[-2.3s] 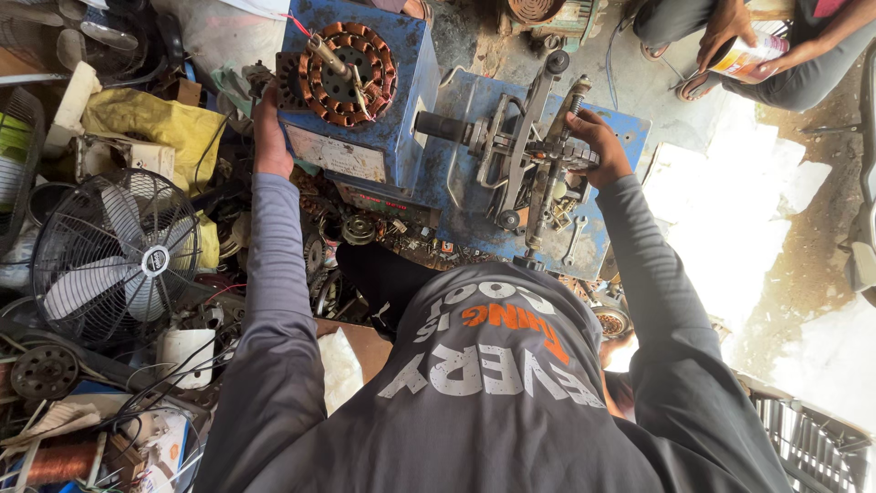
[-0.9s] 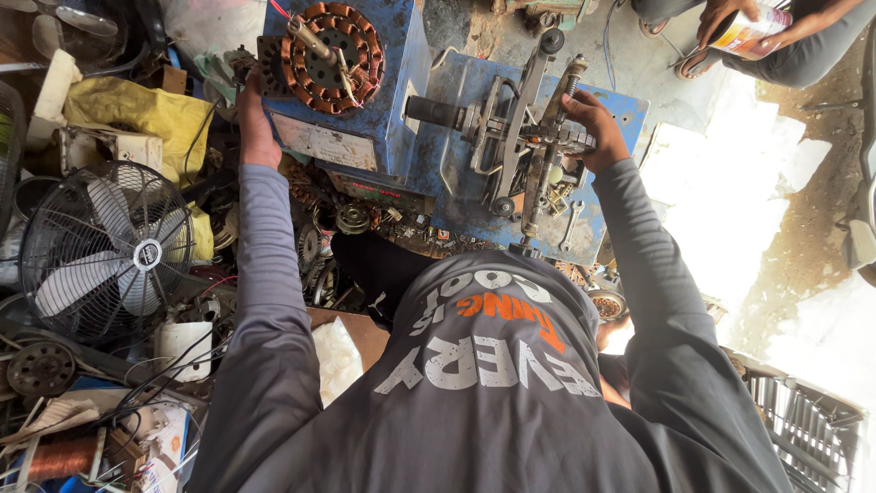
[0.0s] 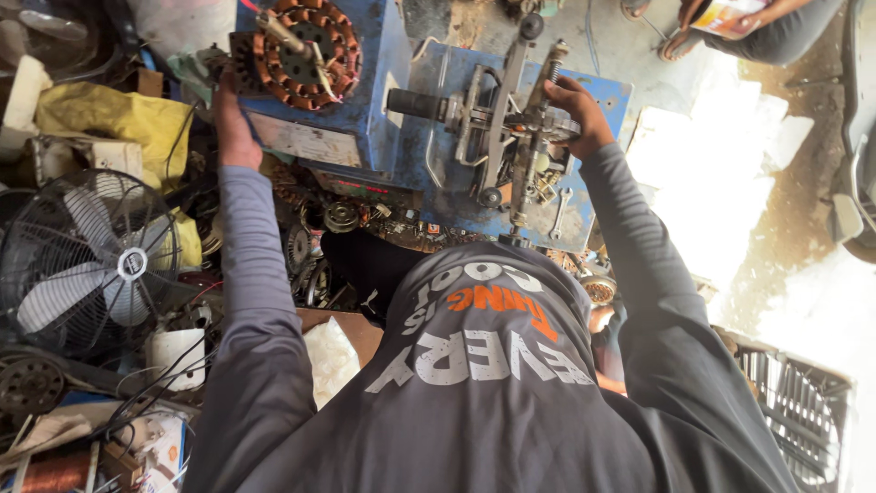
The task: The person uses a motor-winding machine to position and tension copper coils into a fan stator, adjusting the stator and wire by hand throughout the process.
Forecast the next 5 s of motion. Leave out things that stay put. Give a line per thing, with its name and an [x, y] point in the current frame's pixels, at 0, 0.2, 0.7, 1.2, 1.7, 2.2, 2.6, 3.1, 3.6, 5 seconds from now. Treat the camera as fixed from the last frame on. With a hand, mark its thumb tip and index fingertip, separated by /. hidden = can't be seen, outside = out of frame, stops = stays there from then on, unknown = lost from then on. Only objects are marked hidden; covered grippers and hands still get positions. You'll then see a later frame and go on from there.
left hand: [225, 74]/[244, 60] [224, 75]/[241, 61] [223, 74]/[238, 56] [225, 72]/[239, 55] [224, 72]/[238, 57] [223, 71]/[237, 56] [221, 71]/[237, 56] [225, 70]/[238, 55] [217, 70]/[231, 53] [461, 179]/[463, 169]
right hand: [555, 85]/[552, 78] [553, 82]/[544, 76] [550, 81]/[549, 74] [550, 80]/[554, 72] [550, 80]/[553, 73] [551, 80]/[554, 72] [551, 79]/[553, 71] [549, 79]/[555, 72] [547, 80]/[550, 72] [512, 150]/[555, 144]

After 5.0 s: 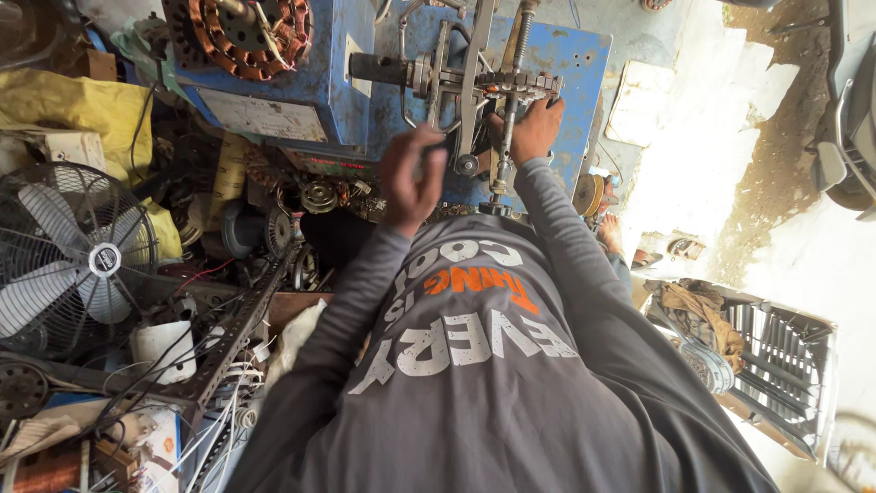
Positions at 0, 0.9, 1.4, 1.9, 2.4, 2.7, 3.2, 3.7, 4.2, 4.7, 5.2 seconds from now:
left hand: [437, 151]/[438, 140] [571, 51]/[560, 44] [575, 52]/[557, 46] [570, 42]/[563, 38] [480, 68]/[482, 70] [470, 96]/[466, 100] [475, 85]/[486, 69] [495, 85]/[491, 81] [503, 106]/[498, 104] [484, 94]/[485, 96] [505, 119]/[503, 122]
right hand: [492, 117]/[536, 108] [490, 113]/[536, 95] [490, 113]/[538, 85] [497, 119]/[542, 91] [550, 115]/[578, 88] [491, 95]/[501, 67] [525, 96]/[554, 76] [519, 99]/[549, 80] [526, 101]/[554, 84] [535, 102]/[558, 86] [534, 104]/[557, 88]

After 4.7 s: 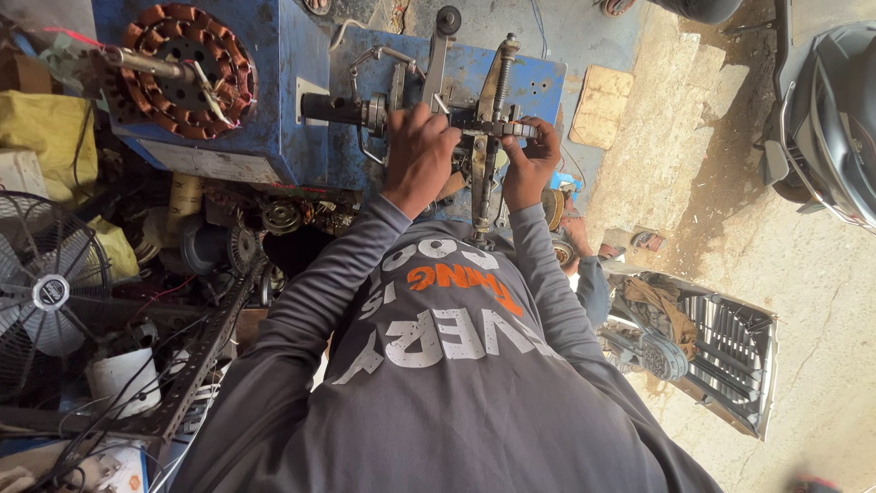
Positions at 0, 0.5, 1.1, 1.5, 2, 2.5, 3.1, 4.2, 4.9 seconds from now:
fan stator with partly wound steel core: [502, 129] [503, 127] [500, 127] [505, 126] [507, 122] [499, 117] [496, 114] [474, 120] [485, 113]
left hand: [453, 133]/[454, 135] [475, 159]/[473, 161] [482, 148]/[473, 153] [460, 168]/[461, 164] [485, 96]/[476, 94] [485, 84]/[512, 58] [476, 67]/[475, 67] [477, 80]/[474, 80] [181, 156]/[151, 133]
right hand: [504, 136]/[527, 119] [503, 138]/[526, 121] [501, 138]/[502, 118] [489, 157]/[491, 139] [483, 163]/[493, 146] [526, 122]/[530, 116] [504, 126]/[513, 119] [491, 119]/[478, 112] [547, 57]/[528, 59]

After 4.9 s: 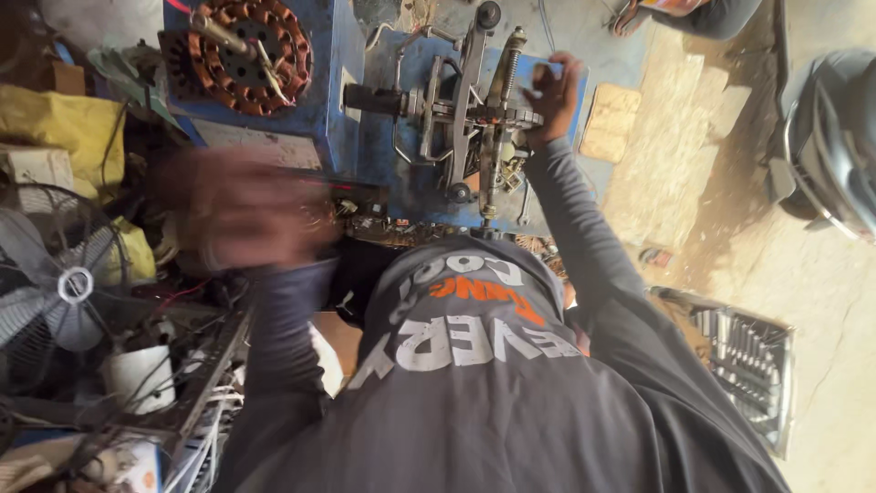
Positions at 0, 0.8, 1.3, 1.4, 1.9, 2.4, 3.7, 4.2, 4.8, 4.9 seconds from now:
fan stator with partly wound steel core: [505, 116] [506, 115] [509, 120] [511, 120] [508, 122] [506, 100] [494, 107] stops
left hand: [233, 135]/[209, 113] [150, 92]/[149, 65] [158, 81]/[159, 64] [158, 87]/[161, 71] [175, 126]/[181, 125] [328, 195]/[313, 189] [361, 198]/[358, 193] [355, 192]/[353, 195] [351, 195]/[357, 197] [348, 191]/[356, 189]
right hand: [564, 65]/[546, 68] [541, 63]/[528, 76] [539, 72]/[528, 83] [541, 74]/[530, 81] [538, 80]/[530, 85] [532, 73]/[514, 64] [491, 71]/[494, 71] stops

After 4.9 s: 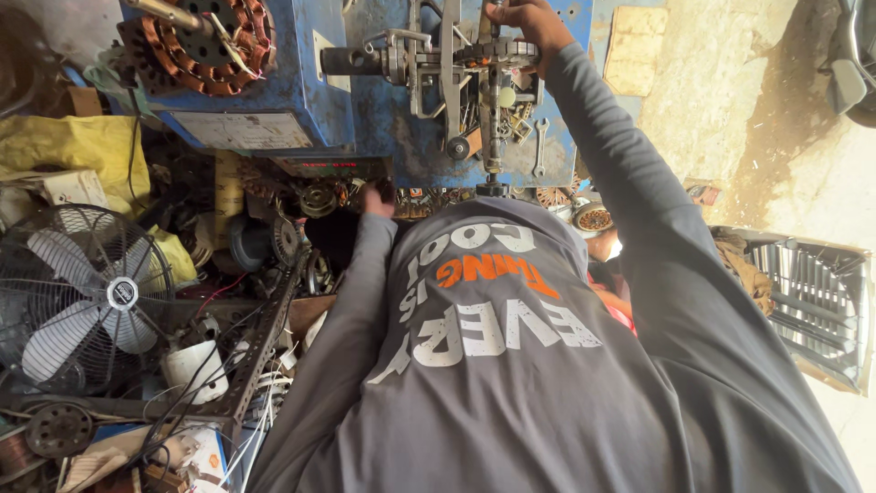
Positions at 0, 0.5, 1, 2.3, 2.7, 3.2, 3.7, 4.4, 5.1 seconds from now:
left hand: [368, 173]/[376, 170] [375, 179]/[381, 174] [355, 177]/[353, 169] [336, 191]/[322, 184] [353, 186]/[324, 173] [304, 175]/[280, 190] [153, 90]/[154, 70] [160, 89]/[169, 66] [159, 91]/[175, 69]
right hand: [499, 18]/[501, 16] [498, 16]/[503, 20] [499, 20]/[505, 23] [531, 72]/[511, 21] [530, 69]/[512, 17] [532, 18]/[527, 10] [510, 20]/[510, 24] [505, 22]/[519, 10] [503, 22]/outside

